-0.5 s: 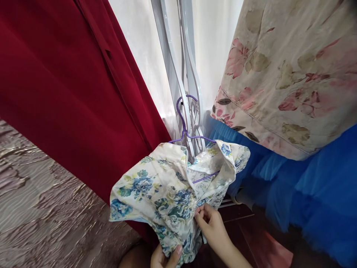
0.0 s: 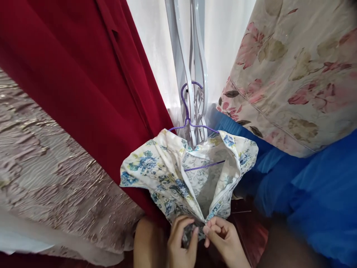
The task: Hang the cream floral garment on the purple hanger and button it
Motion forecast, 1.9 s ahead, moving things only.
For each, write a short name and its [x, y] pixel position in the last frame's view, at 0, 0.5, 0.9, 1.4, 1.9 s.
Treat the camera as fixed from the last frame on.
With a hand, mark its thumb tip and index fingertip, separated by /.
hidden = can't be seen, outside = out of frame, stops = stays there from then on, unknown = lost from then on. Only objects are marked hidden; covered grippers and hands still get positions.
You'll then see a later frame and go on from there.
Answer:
cream garment with blue flowers: [178, 182] [195, 184] [199, 183] [195, 186] [191, 205]
left hand: [193, 228]/[192, 224] [215, 242]/[216, 245] [217, 238]/[219, 239] [211, 227]/[215, 230] [192, 163]/[200, 157]
right hand: [204, 227]/[206, 235] [217, 244]/[218, 254] [210, 203]/[209, 202] [201, 159]/[200, 164] [200, 165]/[200, 172]

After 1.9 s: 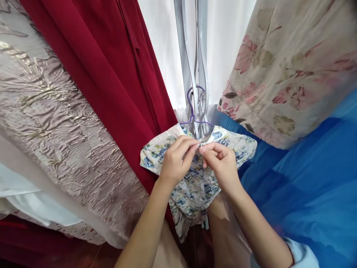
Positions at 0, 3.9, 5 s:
cream garment with blue flowers: [194, 177] [234, 201] [187, 174]
right hand: [201, 148]/[201, 154] [261, 127]/[265, 129] [225, 133]/[222, 138]

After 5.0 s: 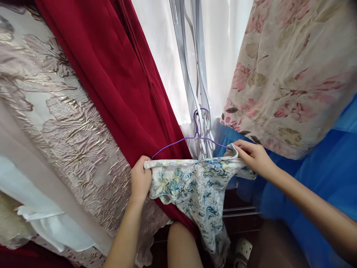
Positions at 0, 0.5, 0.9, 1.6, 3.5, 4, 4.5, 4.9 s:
cream garment with blue flowers: [200, 190] [209, 185] [209, 190] [215, 195] [208, 191] [203, 186] [201, 184] [199, 185]
purple wire hanger: [196, 143] [196, 143] [196, 143] [196, 143] hidden hidden [215, 133] [215, 133]
left hand: [149, 167]/[153, 164] [157, 155]/[161, 153] [178, 143]/[180, 139] [165, 161]/[167, 156] unknown
right hand: [233, 148]/[231, 152] [236, 149]/[237, 156] [231, 145]/[235, 155] [256, 151]/[250, 153] [271, 156]/[251, 155] unknown

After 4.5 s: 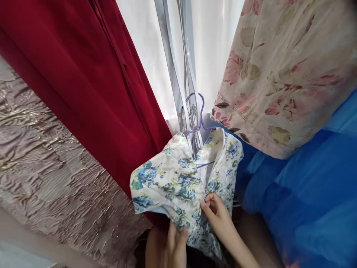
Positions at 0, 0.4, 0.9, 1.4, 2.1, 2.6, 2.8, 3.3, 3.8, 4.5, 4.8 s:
cream garment with blue flowers: [187, 186] [185, 188] [184, 186] [190, 182] [197, 189] [204, 195] [202, 198] [206, 188] [223, 185] [240, 223] [240, 232]
left hand: [183, 222]/[182, 211] [184, 220]/[182, 213] [171, 221]/[162, 220] [210, 223]/[209, 218] [215, 223]/[214, 232] [198, 169]/[200, 154] [207, 148]/[209, 149] [136, 164]/[137, 164] [201, 191]/[205, 192] [238, 234]/[235, 227] [222, 242]/[227, 239]
right hand: [203, 201]/[205, 204] [201, 202]/[202, 204] [202, 216]/[205, 223] [211, 224]/[215, 235] [204, 157]/[204, 163] [212, 155]/[212, 162] [210, 155]/[212, 162] [217, 200]/[219, 204] [226, 212]/[228, 218] [238, 252]/[242, 246] outside/[267, 255]

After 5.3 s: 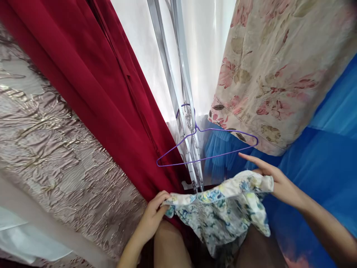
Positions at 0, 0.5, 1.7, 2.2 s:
cream garment with blue flowers: [220, 212] [198, 197] [199, 198] [192, 194]
left hand: [172, 203]/[175, 205] [155, 178]/[155, 177] [144, 164]/[150, 161] [138, 159]/[146, 155]

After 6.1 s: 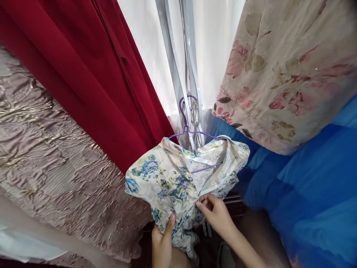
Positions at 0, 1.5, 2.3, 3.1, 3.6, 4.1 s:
cream garment with blue flowers: [181, 186] [192, 183] [196, 182] [224, 191] [234, 229] [251, 223]
left hand: [174, 213]/[169, 208] [209, 222]/[211, 229] [171, 147]/[175, 142] [191, 194]/[195, 193] [233, 235]/[231, 217] [193, 241]/[198, 237]
right hand: [197, 201]/[198, 201] [193, 155]/[192, 160] [193, 170]/[199, 176] [222, 229]/[222, 229] [227, 237]/[225, 239] unknown

